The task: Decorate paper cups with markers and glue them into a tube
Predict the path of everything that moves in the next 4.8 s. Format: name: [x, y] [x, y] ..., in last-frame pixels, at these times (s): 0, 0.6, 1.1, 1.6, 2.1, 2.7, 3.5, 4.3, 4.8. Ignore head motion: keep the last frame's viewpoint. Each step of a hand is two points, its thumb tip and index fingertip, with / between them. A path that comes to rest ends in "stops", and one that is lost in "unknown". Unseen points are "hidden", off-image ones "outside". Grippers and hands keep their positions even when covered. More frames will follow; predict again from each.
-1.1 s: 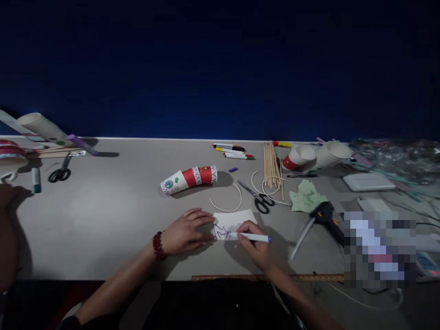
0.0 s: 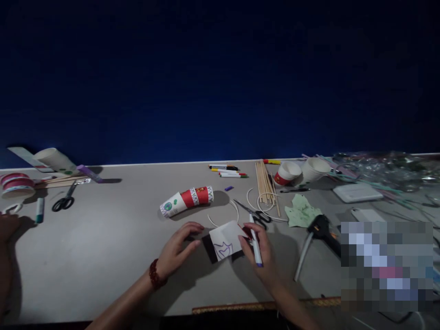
white marker with purple end: [255, 242] [252, 242] [250, 245] [250, 244] [260, 259] [253, 260] [252, 259] stops
paper cup piece with purple drawings: [227, 240] [224, 245] [226, 247] [225, 250] stops
left hand: [199, 240]/[202, 234] [213, 237]/[218, 233] [215, 238]/[220, 235] [219, 247]/[229, 247] stops
right hand: [242, 235]/[243, 227] [241, 239]/[241, 230] [242, 239]/[241, 233] [242, 240]/[241, 231] [241, 252]/[238, 255] [239, 256]/[238, 257] [238, 255]/[239, 260] [236, 254]/[236, 262] [235, 255]/[236, 261]

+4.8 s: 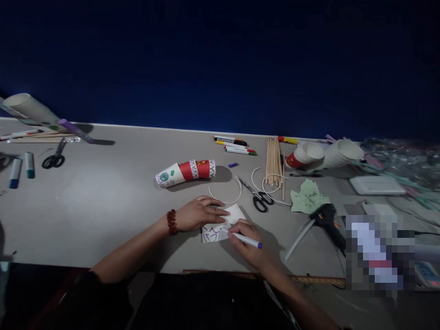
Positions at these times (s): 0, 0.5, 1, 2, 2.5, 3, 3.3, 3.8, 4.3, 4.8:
right hand: [230, 232]/[230, 238] [231, 232]/[230, 238] [231, 232]/[231, 238] [238, 235]/[238, 244] [234, 233]/[232, 237] [232, 231]/[232, 238] [231, 231]/[230, 236] [234, 231]/[233, 238] [238, 232]/[239, 240] [240, 231]/[239, 240]

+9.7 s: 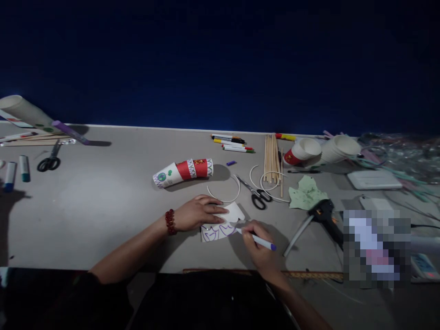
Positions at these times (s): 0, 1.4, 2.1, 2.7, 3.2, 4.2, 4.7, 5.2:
white marker with purple end: [256, 238] [262, 242] [249, 242] stops
right hand: [247, 229]/[245, 238] [248, 229]/[246, 238] [236, 234]/[235, 240] [236, 233]/[236, 240] [236, 232]/[235, 240] [235, 234]/[235, 240] [238, 235]/[239, 243] [235, 232]/[234, 239]

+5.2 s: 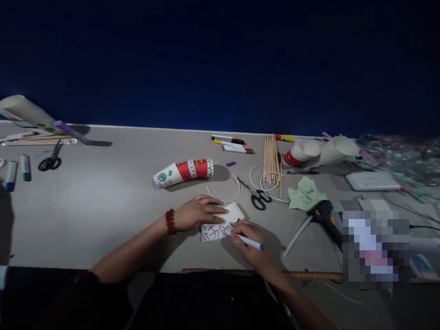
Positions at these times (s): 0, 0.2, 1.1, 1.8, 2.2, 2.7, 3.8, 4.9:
white marker with purple end: [246, 240] [249, 240] [252, 240] [252, 240] [252, 240] [251, 243] [255, 242] [254, 234]
left hand: [212, 221]/[225, 224] [213, 221]/[224, 223] [212, 220]/[226, 224] [213, 221]/[226, 224] [213, 221]/[225, 224] [213, 222]/[226, 224] [212, 221]/[227, 224] [214, 213]/[216, 208]
right hand: [234, 232]/[234, 239] [237, 232]/[236, 240] [242, 230]/[241, 239] [241, 230]/[240, 239] [242, 231]/[241, 241] [241, 233]/[239, 242] [242, 233]/[242, 244] [240, 223]/[237, 215]

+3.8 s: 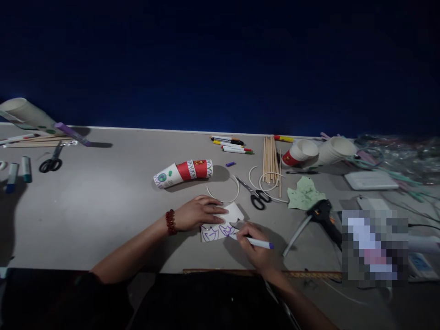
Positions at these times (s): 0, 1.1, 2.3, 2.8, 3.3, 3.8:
white marker with purple end: [254, 241] [253, 234] [241, 168] [232, 167] [233, 213] [250, 217]
paper cup piece with purple drawings: [221, 225] [214, 229] [206, 227] [208, 223] [207, 244] [207, 244]
purple marker cap: [230, 164] [230, 164] [230, 164] [223, 179] [213, 203] [208, 206]
left hand: [212, 221]/[226, 224] [214, 213]/[216, 208] [207, 202]/[201, 207] [206, 201]/[211, 195] [210, 210]/[210, 201] [207, 208]/[208, 204]
right hand: [241, 232]/[241, 243] [240, 223]/[237, 215] [242, 168]/[234, 163] [231, 164]/[226, 164] [214, 210]/[213, 203] [234, 208]/[229, 208]

